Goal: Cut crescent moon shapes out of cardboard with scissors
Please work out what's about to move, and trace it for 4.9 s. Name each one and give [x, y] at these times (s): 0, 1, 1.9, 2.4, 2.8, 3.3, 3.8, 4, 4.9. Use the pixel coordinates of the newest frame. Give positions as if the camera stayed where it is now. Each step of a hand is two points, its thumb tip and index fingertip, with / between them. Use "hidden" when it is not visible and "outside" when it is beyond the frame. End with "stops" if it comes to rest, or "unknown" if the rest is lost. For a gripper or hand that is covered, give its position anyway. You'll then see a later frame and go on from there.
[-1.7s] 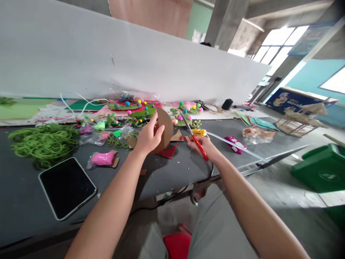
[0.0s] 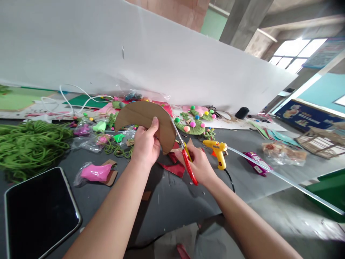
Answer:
brown cardboard crescent: [147, 114] [144, 116] [143, 118] [143, 114] [153, 118] stops
scissors with red and yellow handles: [183, 147] [185, 149] [183, 151] [185, 150] [190, 149] stops
left hand: [160, 116]/[156, 116] [162, 118]/[158, 119] [150, 116]/[151, 119] [169, 121]/[163, 122] [178, 124]/[172, 125] [178, 126]/[172, 127] stops
right hand: [175, 155]/[188, 161] [177, 152]/[188, 168] [174, 158]/[188, 170] [176, 155]/[187, 168] [182, 152]/[190, 169] [182, 153]/[192, 171] [178, 154]/[192, 171] [182, 151]/[189, 169] [178, 156]/[191, 172]

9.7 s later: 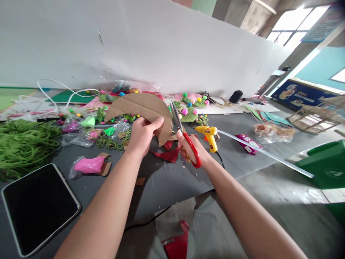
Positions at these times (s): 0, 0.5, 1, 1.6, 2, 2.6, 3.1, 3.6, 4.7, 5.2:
brown cardboard crescent: [142, 105] [144, 106] [144, 106] [144, 106] [143, 106] [144, 105] [146, 106] [147, 103] [152, 107] [150, 107]
scissors with red and yellow handles: [182, 132] [182, 134] [182, 132] [180, 135] [179, 136] [188, 134] [198, 134] [186, 138] [183, 137] [181, 136]
right hand: [173, 135]/[184, 151] [174, 134]/[184, 152] [175, 134]/[183, 152] [173, 137]/[182, 155] [170, 140]/[183, 155] [180, 147]/[181, 158] [183, 152]/[186, 156] [180, 148]/[187, 159] [176, 143]/[186, 155] [177, 142]/[185, 154]

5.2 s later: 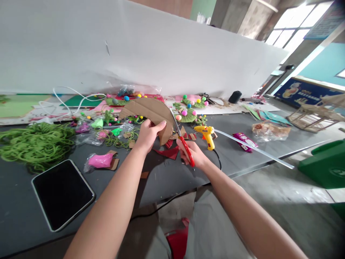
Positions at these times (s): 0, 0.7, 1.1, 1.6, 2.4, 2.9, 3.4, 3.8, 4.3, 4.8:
brown cardboard crescent: [151, 109] [150, 108] [151, 109] [149, 109] [154, 109] [155, 109] [161, 111] [160, 111] [160, 112] [157, 109]
left hand: [168, 122]/[164, 120] [169, 123]/[164, 120] [168, 123]/[164, 121] [167, 123]/[163, 120] [170, 126]/[167, 123] [169, 127]/[167, 122] [172, 132]/[171, 127] [173, 130]/[171, 126] [173, 132]/[171, 128] [167, 119]/[167, 119]

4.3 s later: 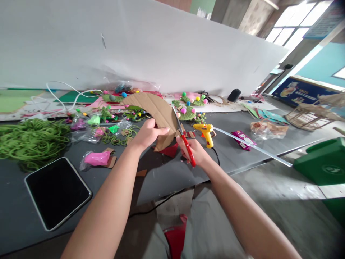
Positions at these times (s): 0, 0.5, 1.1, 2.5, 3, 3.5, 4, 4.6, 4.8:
left hand: [172, 129]/[169, 125] [166, 116]/[166, 116] [167, 115]/[166, 116] [166, 115]/[166, 117] [168, 117]/[168, 118] [166, 115]/[167, 116] [168, 117]/[169, 119] stops

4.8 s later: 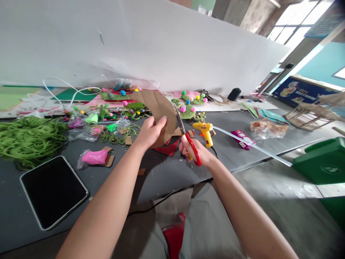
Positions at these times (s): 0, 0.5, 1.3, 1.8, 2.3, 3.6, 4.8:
brown cardboard crescent: [161, 106] [162, 108] [164, 110] [176, 127] [182, 136] [154, 108] [146, 106]
scissors with red and yellow handles: [184, 132] [184, 132] [187, 129] [191, 124] [194, 120] [182, 123] [180, 134]
left hand: [169, 116]/[169, 119] [170, 117]/[170, 119] [172, 121]/[172, 122] [146, 102]/[152, 108] [168, 135]/[171, 130] [150, 111]/[152, 111] [141, 107]/[140, 108]

